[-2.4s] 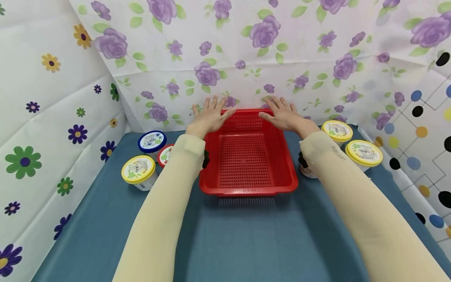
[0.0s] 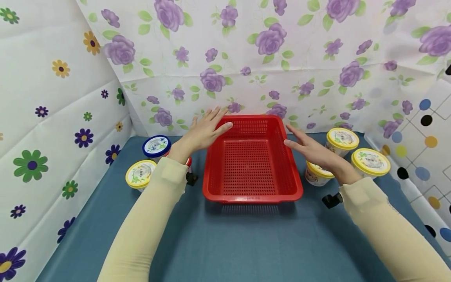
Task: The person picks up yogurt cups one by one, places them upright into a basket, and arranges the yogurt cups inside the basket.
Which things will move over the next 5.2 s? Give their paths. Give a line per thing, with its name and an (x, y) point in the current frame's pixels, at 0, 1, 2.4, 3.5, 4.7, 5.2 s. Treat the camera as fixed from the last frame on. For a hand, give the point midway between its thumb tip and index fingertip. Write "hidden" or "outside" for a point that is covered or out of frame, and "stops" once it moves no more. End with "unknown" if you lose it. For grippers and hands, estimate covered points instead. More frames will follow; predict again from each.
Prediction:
left hand: (227, 117) (220, 125) unknown
right hand: (282, 133) (286, 142) (285, 154) (282, 158) stops

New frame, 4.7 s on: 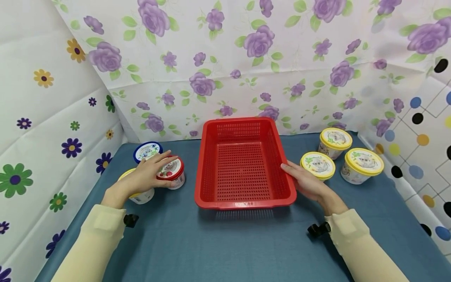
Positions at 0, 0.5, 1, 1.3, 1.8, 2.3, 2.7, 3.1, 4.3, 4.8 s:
yogurt cup with red-rimmed lid: (171, 173) (171, 172) (173, 172) (175, 171) (177, 169) (176, 169) (174, 166) (176, 156) (191, 135) (200, 130)
left hand: (175, 169) (174, 171) (176, 169) (178, 168) (181, 168) (181, 167) (178, 163) (179, 156) (194, 134) (202, 129)

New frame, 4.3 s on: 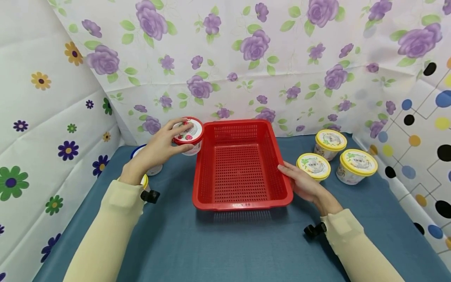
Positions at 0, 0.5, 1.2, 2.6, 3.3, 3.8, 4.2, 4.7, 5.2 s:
yogurt cup with red-rimmed lid: (188, 136) (197, 131) (216, 127) (229, 126) (227, 127) (226, 129) (223, 133) (225, 135) (223, 138)
left hand: (191, 136) (199, 131) (218, 125) (232, 123) (230, 123) (229, 124) (227, 127) (228, 129) (226, 132)

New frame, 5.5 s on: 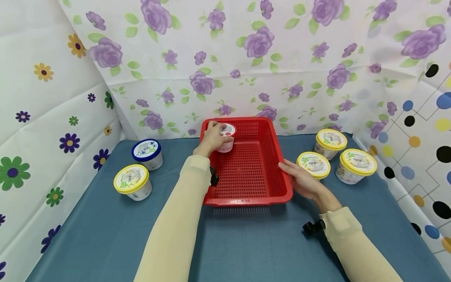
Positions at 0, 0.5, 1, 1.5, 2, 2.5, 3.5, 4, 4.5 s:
left hand: (228, 132) (228, 136) (227, 137) (227, 138) (227, 138) (228, 136) (226, 123) (226, 119) (223, 118)

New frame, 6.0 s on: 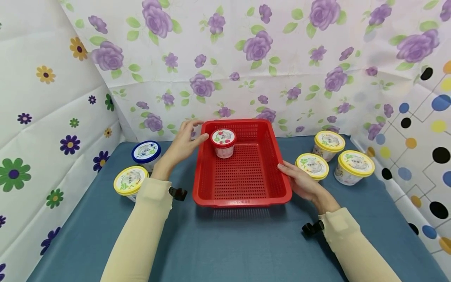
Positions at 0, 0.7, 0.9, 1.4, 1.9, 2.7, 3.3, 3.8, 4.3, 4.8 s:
left hand: (204, 129) (186, 133) (179, 133) (166, 137) (148, 139) (137, 155) (132, 170) (134, 178) (137, 183) (138, 182)

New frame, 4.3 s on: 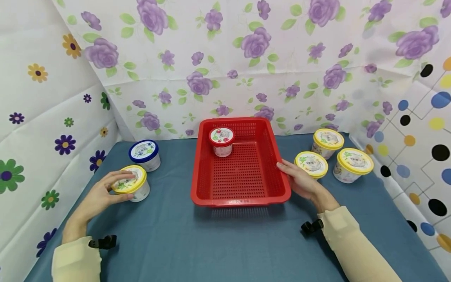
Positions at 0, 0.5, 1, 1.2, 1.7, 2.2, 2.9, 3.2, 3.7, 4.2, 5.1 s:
yogurt cup with yellow-rimmed lid: (132, 183) (132, 183) (132, 183) (132, 183) (133, 182) (133, 180) (152, 161) (164, 153) (189, 145) (206, 137) (238, 122)
left hand: (134, 183) (135, 183) (135, 181) (135, 182) (136, 180) (136, 177) (151, 160) (162, 153) (185, 143) (206, 136) (240, 121)

